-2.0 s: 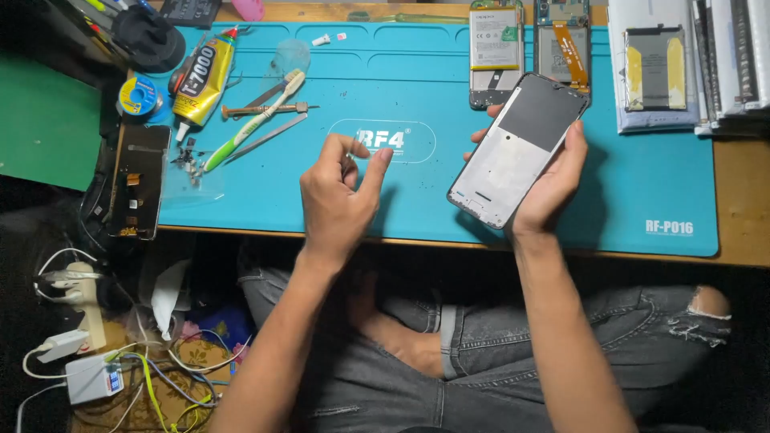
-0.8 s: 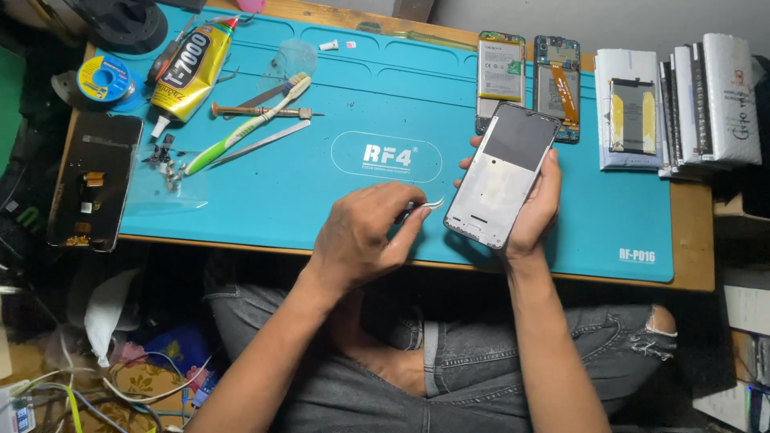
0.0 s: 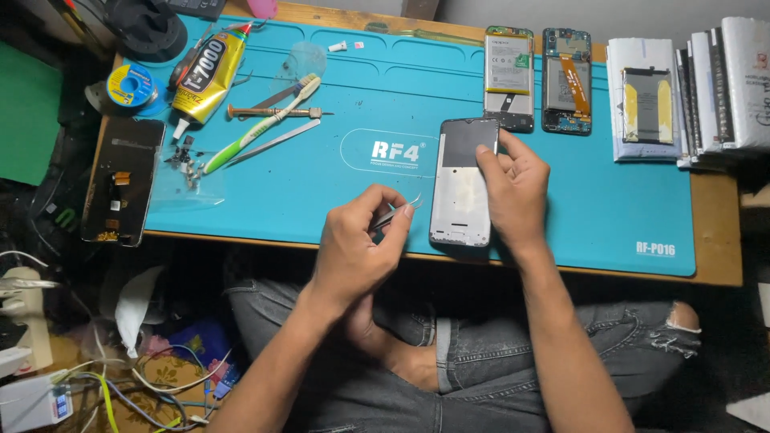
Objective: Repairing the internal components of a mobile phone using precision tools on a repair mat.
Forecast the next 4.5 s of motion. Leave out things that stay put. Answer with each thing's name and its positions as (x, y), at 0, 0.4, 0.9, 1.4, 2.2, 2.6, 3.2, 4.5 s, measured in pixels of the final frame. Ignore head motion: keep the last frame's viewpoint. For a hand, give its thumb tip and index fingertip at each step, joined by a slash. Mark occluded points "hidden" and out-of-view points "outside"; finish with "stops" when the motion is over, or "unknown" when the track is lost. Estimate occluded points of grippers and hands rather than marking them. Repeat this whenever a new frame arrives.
curved metal tweezers: (392, 213) (401, 227) (404, 239) (400, 239) (399, 235) (399, 232) (400, 239) (406, 225)
left hand: (407, 213)/(404, 216) (417, 228)/(412, 232) (420, 242)/(411, 245) (418, 242)/(409, 245) (416, 236)/(408, 239) (416, 233)/(410, 236) (417, 239)/(409, 243) (421, 224)/(410, 228)

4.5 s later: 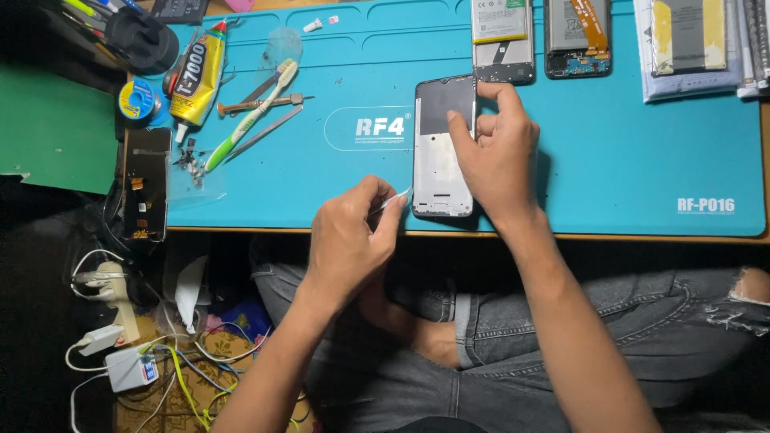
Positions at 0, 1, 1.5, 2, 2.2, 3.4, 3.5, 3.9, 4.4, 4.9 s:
curved metal tweezers: (385, 204) (396, 201) (395, 185) (391, 202) (390, 205) (386, 118) (386, 116) (382, 103) (376, 118) (379, 121)
left hand: (400, 201)/(390, 207) (410, 194)/(402, 210) (411, 178)/(403, 193) (407, 199)/(397, 209) (408, 199)/(395, 211) (401, 109)/(393, 125) (402, 108)/(392, 122) (399, 95)/(391, 106) (392, 119)/(388, 124) (395, 115)/(390, 124)

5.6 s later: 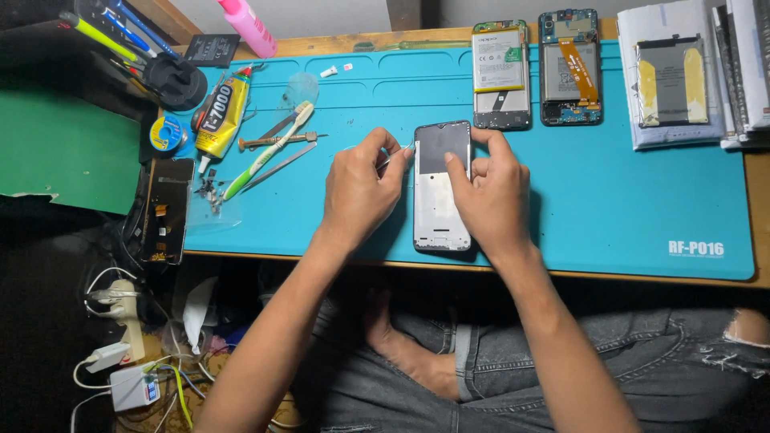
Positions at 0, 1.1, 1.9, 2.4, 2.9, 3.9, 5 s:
curved metal tweezers: (389, 160) (384, 150) (378, 152) (379, 147) (382, 145) (390, 148) (389, 163)
left hand: (406, 152)/(399, 163) (403, 149)/(396, 155) (398, 155)/(395, 156) (399, 148)/(395, 150) (402, 145)/(397, 149) (406, 136)/(401, 149) (406, 157)/(401, 167)

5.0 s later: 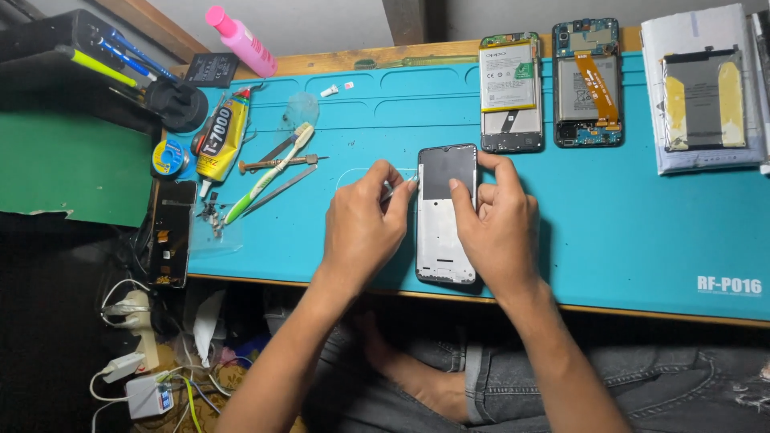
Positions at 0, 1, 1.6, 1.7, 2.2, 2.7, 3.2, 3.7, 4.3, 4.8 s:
curved metal tweezers: (391, 192) (385, 169) (382, 165) (381, 164) (381, 161) (387, 151) (394, 134) (396, 134) (388, 132) (327, 176)
left hand: (409, 186)/(404, 196) (403, 168)/(397, 174) (399, 166)/(396, 171) (399, 166)/(396, 170) (399, 163)/(395, 167) (406, 163)/(388, 153) (415, 152)/(396, 136) (395, 145)/(395, 140) (388, 138)/(403, 144) (320, 185)/(329, 171)

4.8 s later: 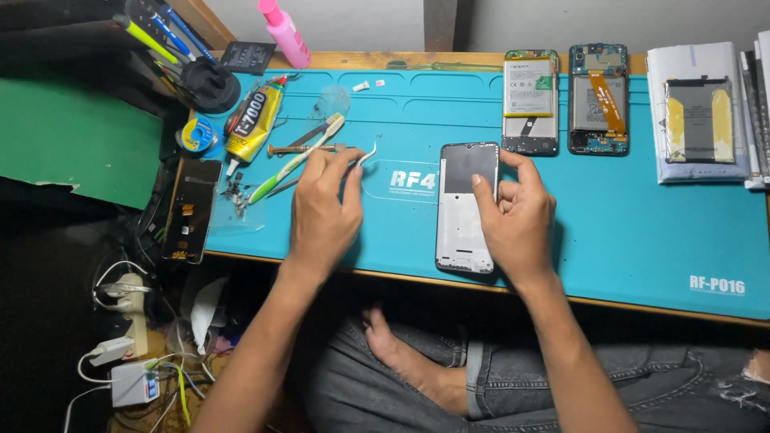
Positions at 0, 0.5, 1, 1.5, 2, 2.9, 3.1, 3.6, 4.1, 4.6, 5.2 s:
curved metal tweezers: (357, 161) (333, 193) stops
green and white toothbrush: (296, 161) (303, 156) (337, 137) (408, 182) (395, 225) (392, 235) (422, 289) (401, 293) (389, 275) (342, 158) (225, 205)
left hand: (354, 167)/(363, 155) (294, 166)/(289, 153) (331, 153)/(333, 136) (401, 201)/(409, 187) (384, 237)/(393, 231) (380, 249)/(384, 248) (409, 309)/(417, 294) (393, 314)/(398, 294) (375, 298)/(387, 282) (357, 173)/(340, 157) (260, 216)/(227, 220)

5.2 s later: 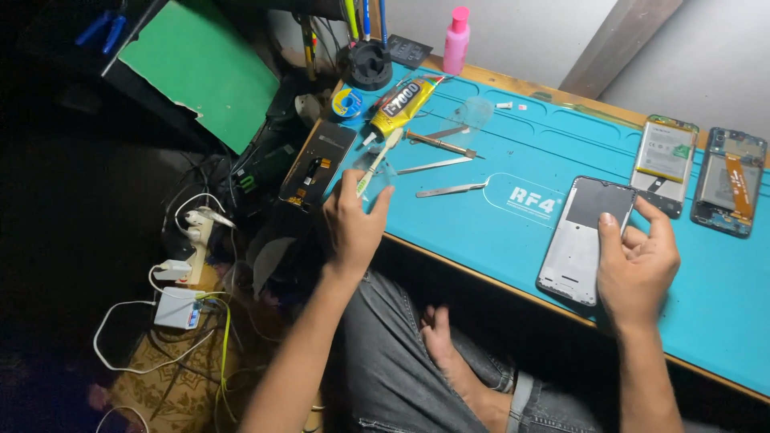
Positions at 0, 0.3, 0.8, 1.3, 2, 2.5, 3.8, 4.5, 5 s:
silver and black phone frame: (584, 239) (585, 240) (577, 293) (617, 252) (657, 255) (656, 255) (637, 247) (631, 249) (629, 247)
curved metal tweezers: (452, 190) (452, 190) (452, 190) (452, 190) (452, 190) (452, 190) (522, 224) stops
green and white toothbrush: (374, 167) (403, 199) (531, 192) (491, 206) (537, 208) (467, 148) (456, 149) stops
left hand: (391, 187)/(366, 181) (415, 210)/(402, 211) (553, 235)/(554, 231) (544, 234)/(536, 237) (573, 241)/(555, 232) (458, 167)/(459, 145) (545, 224)/(540, 225) (550, 223)/(542, 231) (550, 224)/(543, 233)
right hand: (606, 219)/(631, 200) (609, 217)/(634, 194) (587, 251)/(583, 221) (601, 284)/(729, 223) (577, 267)/(659, 214) (570, 265)/(647, 210) (646, 244)/(677, 220) (650, 244)/(684, 223) (642, 246)/(675, 231)

